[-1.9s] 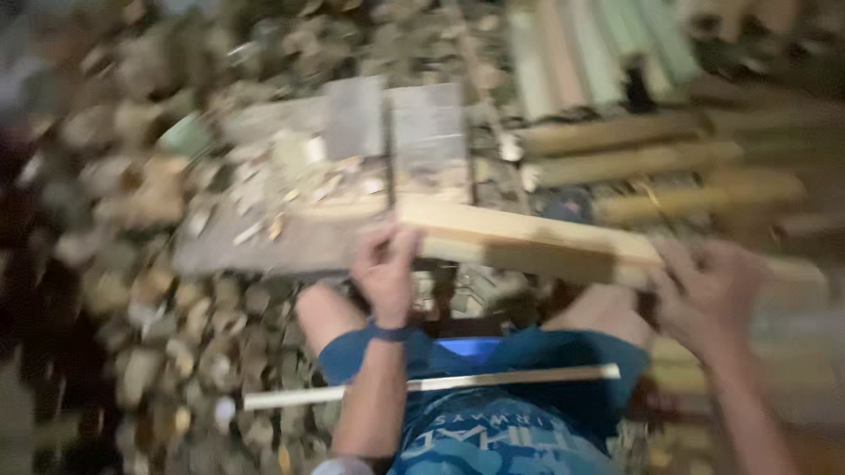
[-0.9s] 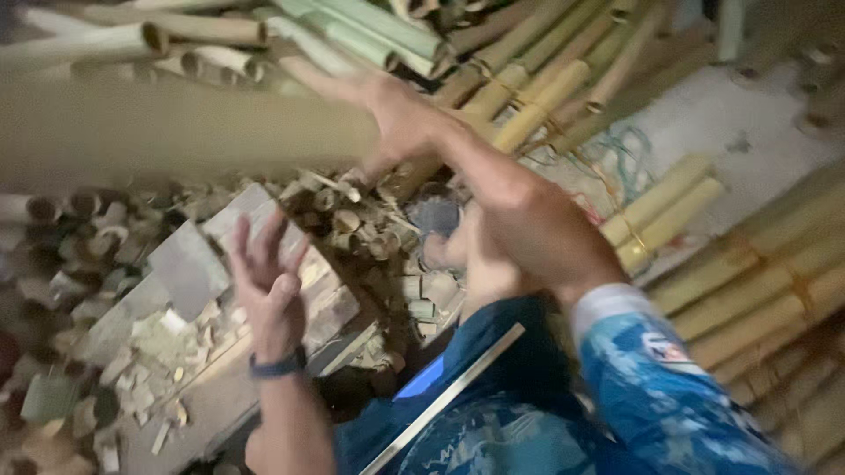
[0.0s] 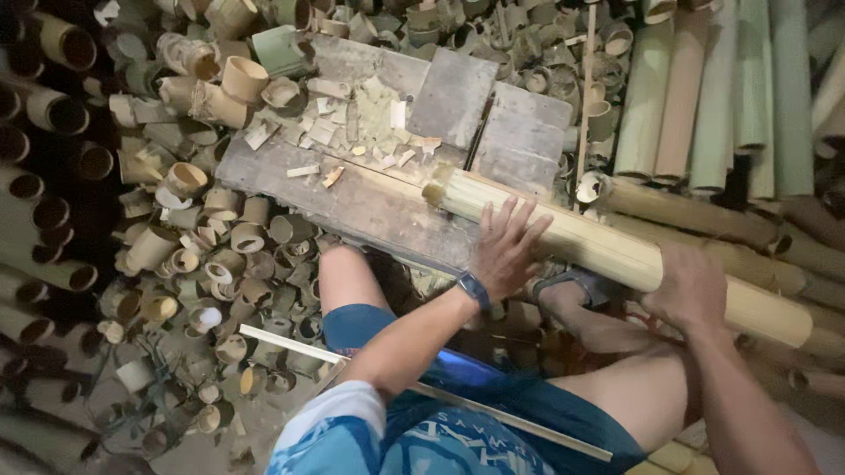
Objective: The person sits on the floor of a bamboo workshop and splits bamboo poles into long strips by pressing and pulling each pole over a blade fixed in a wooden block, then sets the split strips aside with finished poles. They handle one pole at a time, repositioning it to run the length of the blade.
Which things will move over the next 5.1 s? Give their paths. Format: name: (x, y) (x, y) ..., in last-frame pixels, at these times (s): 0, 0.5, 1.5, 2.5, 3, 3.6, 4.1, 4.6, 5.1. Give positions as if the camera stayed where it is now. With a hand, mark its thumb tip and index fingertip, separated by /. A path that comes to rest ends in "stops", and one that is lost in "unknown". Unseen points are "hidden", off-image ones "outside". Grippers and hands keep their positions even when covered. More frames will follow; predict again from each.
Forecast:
pale bamboo pole with a tan stripe: (614, 256) (619, 244) (623, 232) (631, 221) (632, 244) (635, 294) (556, 189) outside hidden
short bamboo end offcut: hidden hidden hidden (448, 177) (436, 187) (310, 233) hidden hidden hidden
left hand: (539, 264)/(545, 223) (544, 242)/(557, 198) (552, 209)/(558, 185) (553, 214)/(561, 176) (500, 195)/(459, 165) (327, 251)/(316, 206) (607, 386)/(575, 290) (676, 28)/(642, 4) (634, 361)/(649, 331)
right hand: (652, 294)/(657, 261) (658, 281)/(660, 252) (661, 280)/(671, 239) (676, 276)/(699, 235) (669, 290)/(689, 252) (645, 324)/(672, 279) (572, 270)/(578, 244) (767, 324)/(748, 338) outside

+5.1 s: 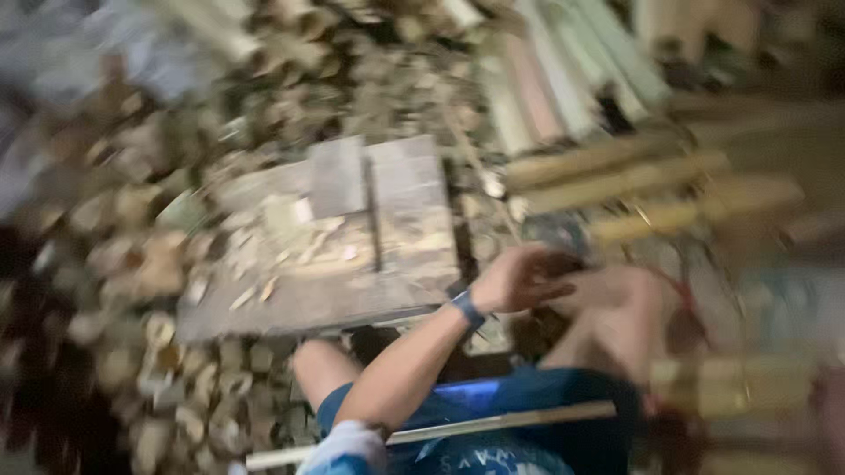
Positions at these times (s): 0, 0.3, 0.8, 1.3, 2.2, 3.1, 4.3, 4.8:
long thin bamboo measuring stick: (823, 382) outside hidden hidden outside hidden (775, 315) (733, 271)
left hand: (568, 285)/(567, 254) (543, 408)/(551, 379) (509, 363)/(512, 351) (525, 365)/(531, 344) (614, 442)/(630, 423) (565, 382)/(568, 365) (634, 426)/(642, 404) (630, 397)/(634, 377)
right hand: (812, 367)/(808, 377) outside outside outside outside outside (731, 332)/(724, 336) (763, 392)/(755, 385)

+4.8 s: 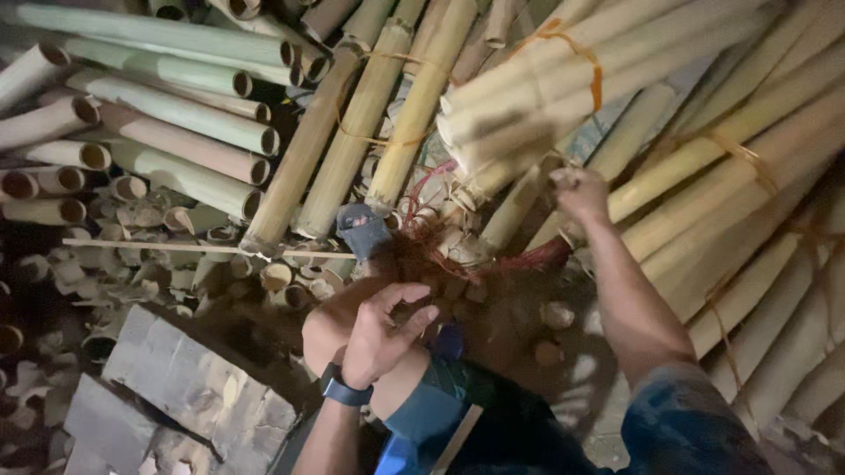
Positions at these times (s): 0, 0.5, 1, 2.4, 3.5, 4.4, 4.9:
long thin bamboo measuring stick: (440, 105) (401, 100) (514, 199) (323, 139) (329, 159) (310, 171) (333, 166)
bundle of bamboo poles with orange twine: (581, 73) (540, 53) (569, 96) (570, 102) (591, 76) (552, 106) (562, 110)
left hand: (432, 313)/(426, 290) (434, 278)/(425, 260) (454, 208)/(450, 201) (322, 126)/(344, 117) (335, 148)/(362, 147) (324, 163)/(353, 162) (362, 169)/(387, 168)
right hand: (546, 168)/(541, 167) (418, 117)/(413, 103) (530, 205)/(521, 188) (524, 79)/(525, 71) (652, 25)/(650, 13) (578, 118)/(573, 129) (542, 373)/(564, 381)

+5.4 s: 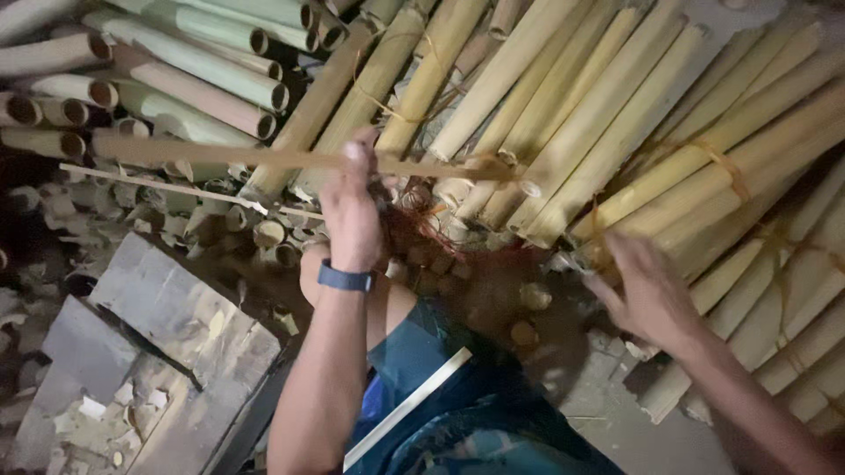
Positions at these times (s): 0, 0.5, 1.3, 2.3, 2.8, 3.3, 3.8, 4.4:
whitish flat bamboo strip: (401, 412) (401, 412) (289, 463) (379, 423) (422, 361) stops
tan flat bamboo strip: hidden hidden (321, 459) (385, 424) (380, 417) stops
long thin bamboo measuring stick: (310, 160) (574, 154) hidden (521, 130) (562, 146) (599, 169) (687, 20) hidden
long pale shaved bamboo pole: hidden hidden hidden hidden (602, 96) (606, 76) (254, 143) (270, 277)
left hand: (354, 147)/(374, 132) (357, 417)/(333, 375) (338, 441)/(320, 442) (331, 425)/(329, 417) (418, 392)/(413, 377) (427, 257)/(406, 229) (168, 130)/(185, 113) (118, 413)/(129, 370)
right hand: (585, 293)/(596, 243) (562, 183)/(558, 193) (399, 383)/(363, 364) (562, 164)/(558, 158) (527, 151)/(556, 161) (543, 201)/(554, 187) (648, 113)/(657, 100) (300, 260)/(275, 255)

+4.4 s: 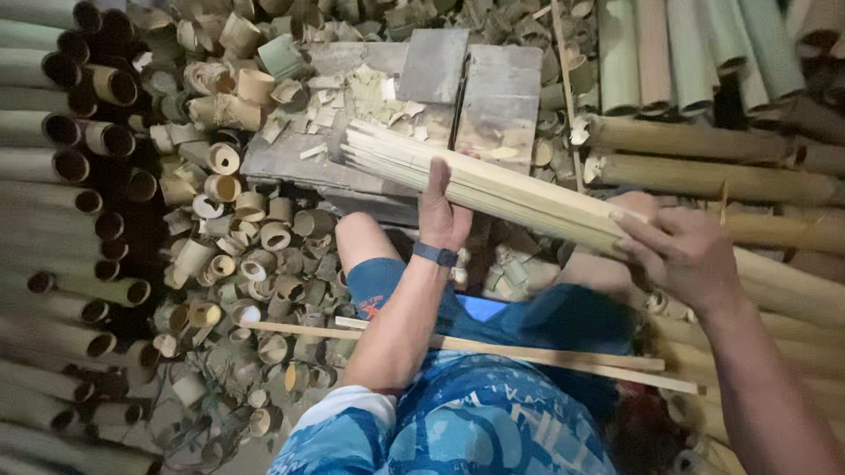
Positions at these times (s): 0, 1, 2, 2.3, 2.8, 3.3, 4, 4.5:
long pale shaved bamboo pole: (601, 227) (684, 196) (655, 156) (655, 156) (681, 155) (699, 244) (577, 260) (582, 273)
short bamboo node ring: hidden hidden hidden (457, 150) (444, 124) (431, 99) hidden hidden
left hand: (430, 155)/(452, 143) (553, 200)/(540, 189) (577, 172)/(574, 130) (575, 163)/(578, 131) (578, 165)/(578, 109) (449, 117)/(420, 67) (394, 175)/(368, 149) (380, 181)/(383, 165)
right hand: (621, 244)/(616, 221) (696, 219)/(702, 190) (676, 196)/(685, 160) (679, 196)/(699, 158) (677, 192)/(692, 156) (713, 283)/(727, 246) (592, 283)/(626, 256) (587, 288)/(618, 264)

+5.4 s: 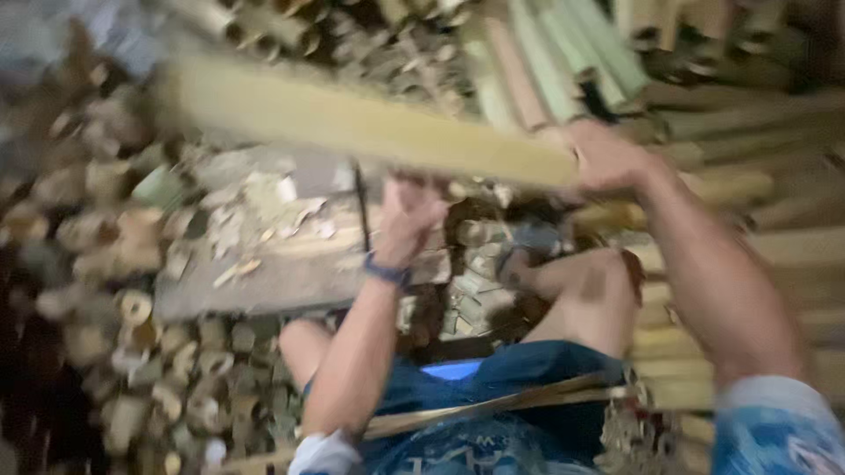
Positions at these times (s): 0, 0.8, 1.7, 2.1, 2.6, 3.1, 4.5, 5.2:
long thin bamboo measuring stick: hidden hidden hidden hidden hidden hidden (668, 301) (722, 265)
long pale shaved bamboo pole: (383, 132) (545, 195) (531, 179) (535, 178) (538, 179) (507, 174) hidden hidden
short pale bamboo ring: hidden hidden hidden (369, 215) (366, 222) (452, 368) hidden hidden
yellowish bamboo pole: hidden hidden hidden hidden hidden hidden (762, 293) (772, 274)
left hand: (440, 205)/(410, 145) (472, 234)/(449, 196) (465, 208)/(453, 178) (466, 206)/(455, 171) (438, 196)/(430, 173) (380, 300)/(355, 279) (537, 263)/(537, 251) (659, 272)/(628, 257)
right hand: (559, 193)/(535, 154) (571, 215)/(572, 191) (571, 206)/(571, 171) (574, 199)/(574, 163) (581, 201)/(581, 167) (526, 178)/(508, 134) (644, 299)/(636, 308) (647, 293)/(624, 298)

